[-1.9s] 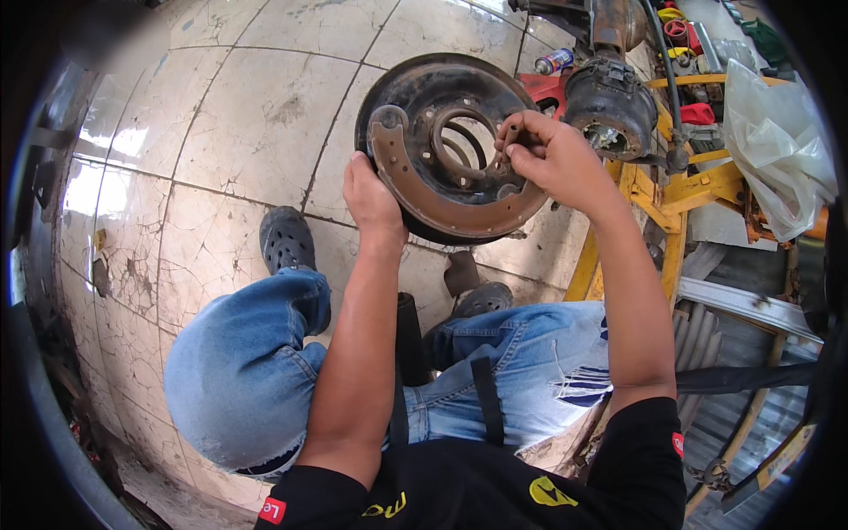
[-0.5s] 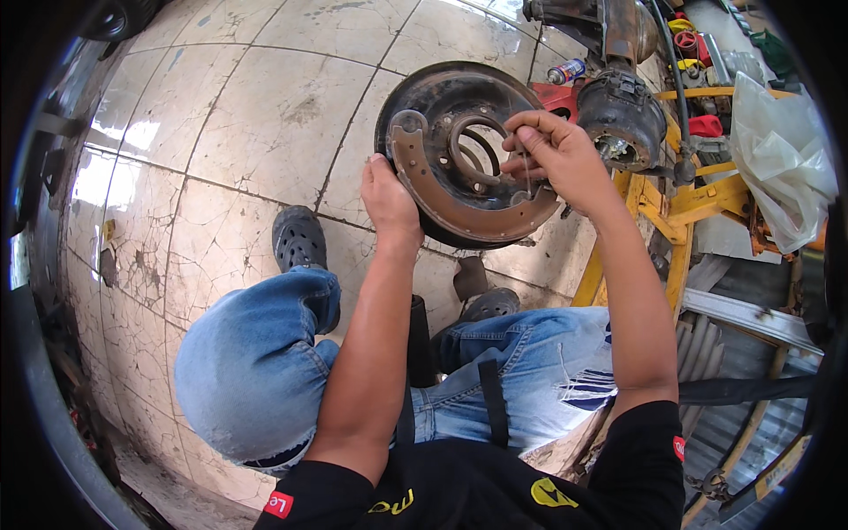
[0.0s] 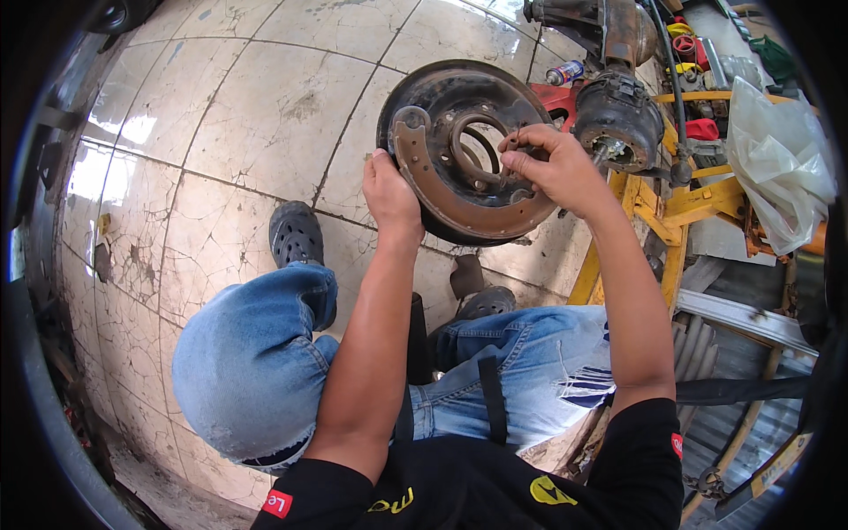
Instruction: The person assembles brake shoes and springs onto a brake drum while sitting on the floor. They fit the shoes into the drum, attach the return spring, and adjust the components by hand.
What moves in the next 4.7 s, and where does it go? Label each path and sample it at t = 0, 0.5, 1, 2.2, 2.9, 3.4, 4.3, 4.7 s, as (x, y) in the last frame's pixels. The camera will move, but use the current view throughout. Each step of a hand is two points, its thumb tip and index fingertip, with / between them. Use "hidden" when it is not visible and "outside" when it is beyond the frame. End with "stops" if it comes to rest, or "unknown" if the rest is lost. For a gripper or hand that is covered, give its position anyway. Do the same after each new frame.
small rusty return spring: (514, 146) (466, 171) (470, 181) (518, 153) (508, 161) (499, 165) (456, 174) (467, 176)
right hand: (509, 156)/(502, 151) (478, 187)/(466, 166) (479, 193)/(469, 173) (507, 168)/(517, 155) (505, 173)/(503, 167) (495, 175)/(490, 159) (483, 191)/(456, 169) (487, 191)/(468, 168)

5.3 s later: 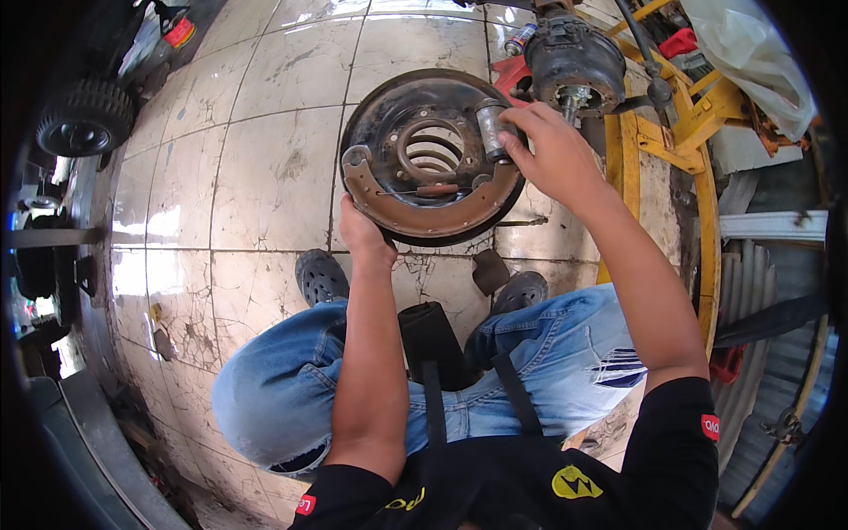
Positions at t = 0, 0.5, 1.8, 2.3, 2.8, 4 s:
left hand: (345, 191)/(367, 177) (333, 182)/(365, 161) (364, 205)/(384, 186) (381, 218)/(393, 204) (383, 232)/(377, 214) (363, 191)/(372, 186)
right hand: (501, 140)/(506, 116) (482, 145)/(512, 115) (478, 138)/(509, 95) (486, 145)/(510, 108) (495, 159)/(510, 110) (497, 139)/(512, 133)

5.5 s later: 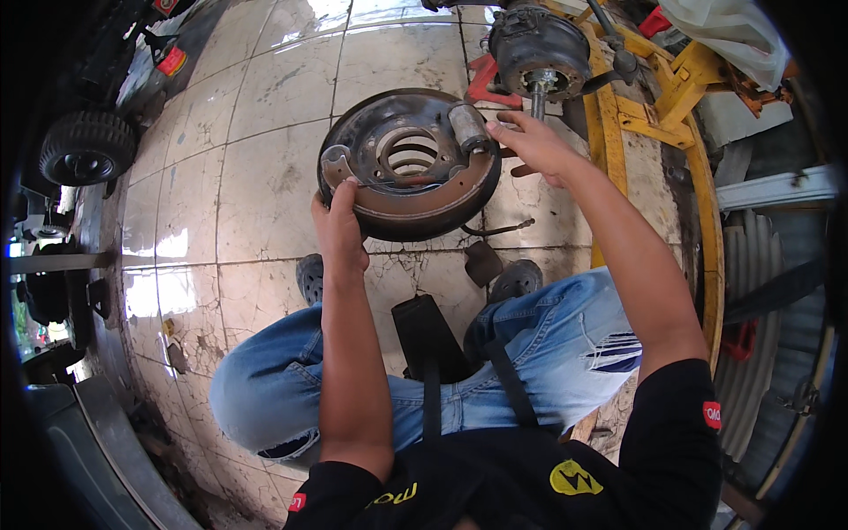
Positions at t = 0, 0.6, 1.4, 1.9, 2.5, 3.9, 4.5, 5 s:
round brake backing plate with shoe: (411, 162) (407, 159) (407, 165) (417, 165) (409, 165) (418, 160) (476, 119) (525, 66)
brown piece of sandpaper: (482, 262) (482, 262) (484, 279) (566, 193) (521, 91) hidden hidden hidden
large metal coil spring: (412, 159) (412, 159) (412, 159) (412, 159) (412, 159) (412, 159) (416, 183) (403, 182)
left hand: (351, 179)/(341, 180) (350, 178)/(339, 177) (353, 185)/(340, 180) (370, 174)/(351, 166) (359, 172)/(348, 166) (396, 197)/(398, 186) (405, 187)/(409, 183) (381, 170)/(355, 172)
right hand: (484, 130)/(498, 127) (506, 247)/(509, 254) (492, 262)/(494, 260) (589, 178)/(580, 178) (534, 106)/(535, 92) (433, 238)/(420, 187) (482, 133)/(501, 110) (631, 119)/(623, 62)

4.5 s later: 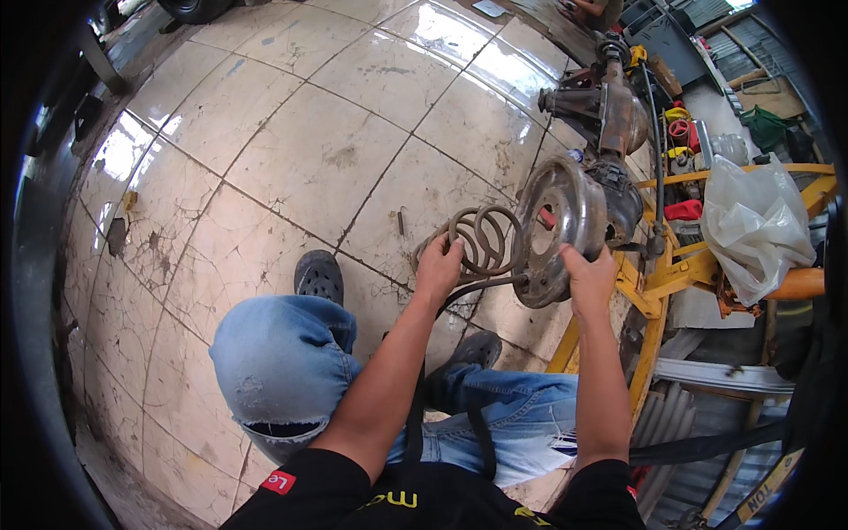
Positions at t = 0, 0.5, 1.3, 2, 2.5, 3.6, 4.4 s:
round brake backing plate with shoe: (559, 232) (635, 235) (492, 237) (474, 238) (480, 227) (473, 233) (473, 227)
large metal coil spring: (470, 242) (478, 240) (496, 232) stops
left hand: (457, 240)/(455, 236) (466, 218)/(436, 202) (443, 221)/(437, 214) (411, 221)/(414, 228) (411, 213)/(415, 216) (410, 217)/(411, 220) (414, 209)/(417, 212)
right hand: (562, 245)/(575, 235) (674, 298)/(677, 262) (557, 261)/(532, 247) (537, 260)/(518, 254) (543, 253)/(553, 247) (528, 261)/(533, 252) (533, 244)/(531, 244)

